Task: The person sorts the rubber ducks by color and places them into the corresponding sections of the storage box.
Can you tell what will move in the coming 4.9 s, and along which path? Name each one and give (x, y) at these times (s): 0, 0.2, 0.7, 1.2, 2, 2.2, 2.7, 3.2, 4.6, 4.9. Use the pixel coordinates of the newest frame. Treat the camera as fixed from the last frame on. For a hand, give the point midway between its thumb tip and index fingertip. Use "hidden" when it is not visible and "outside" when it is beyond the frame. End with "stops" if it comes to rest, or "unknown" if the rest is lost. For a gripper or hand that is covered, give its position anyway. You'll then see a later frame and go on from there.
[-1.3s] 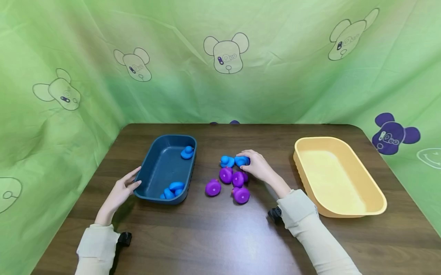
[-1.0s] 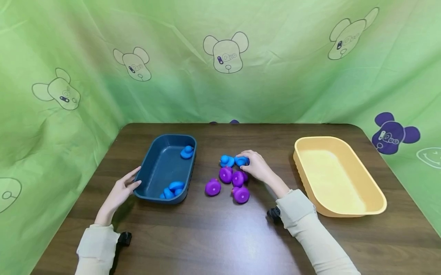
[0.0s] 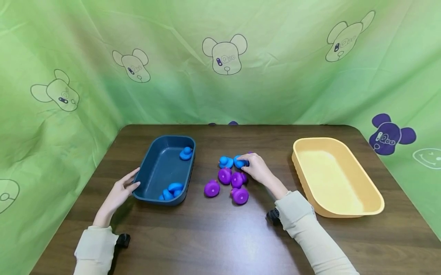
blue rubber duck: (240, 162) (239, 161) (234, 159) (228, 158) (215, 160) (209, 161) (195, 163) (183, 167) (180, 173) (179, 171)
right hand: (251, 163) (250, 162) (246, 160) (240, 159) (227, 160) (221, 161) (207, 163) (195, 168) (191, 171) (196, 170)

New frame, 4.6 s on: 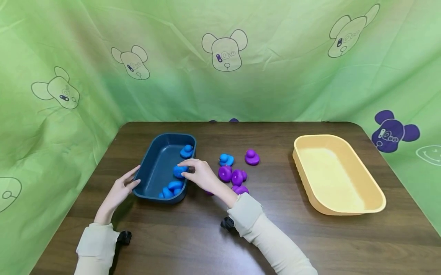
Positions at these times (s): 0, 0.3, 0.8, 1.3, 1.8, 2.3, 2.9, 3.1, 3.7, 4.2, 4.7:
right hand: (191, 169) (196, 168) (208, 166) (223, 162) (231, 159) (233, 158) stops

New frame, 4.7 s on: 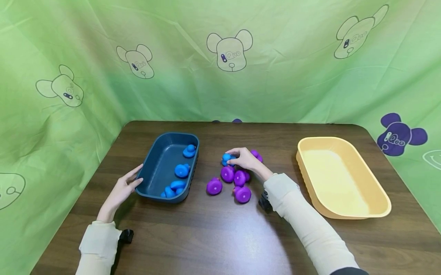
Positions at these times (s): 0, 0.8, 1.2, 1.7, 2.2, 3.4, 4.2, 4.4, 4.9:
blue rubber duck: (229, 160) (228, 156) (225, 153) (218, 150) (211, 148) (189, 155) (178, 163) (176, 165) (172, 169)
right hand: (238, 158) (239, 152) (234, 148) (229, 146) (223, 145) (199, 151) (187, 160) (185, 161) (181, 165)

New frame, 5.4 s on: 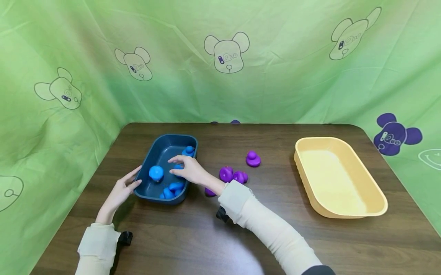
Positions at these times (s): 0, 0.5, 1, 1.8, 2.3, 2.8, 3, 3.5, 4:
left hand: (152, 173) (152, 172) (153, 171) (163, 159) (185, 156) (218, 161) (231, 166) (248, 178) (253, 188)
right hand: (181, 166) (189, 166) (200, 164) (226, 159) (249, 155) (278, 151) (292, 150) (327, 151) (354, 155)

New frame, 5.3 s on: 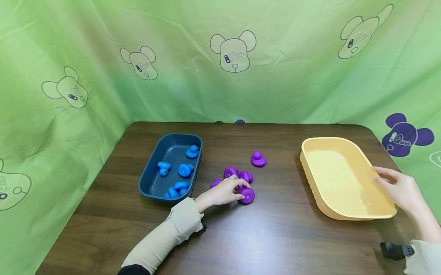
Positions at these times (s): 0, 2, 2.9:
purple rubber duck: (246, 195) (252, 188) (280, 183)
left hand: (259, 192) (263, 187) (290, 182)

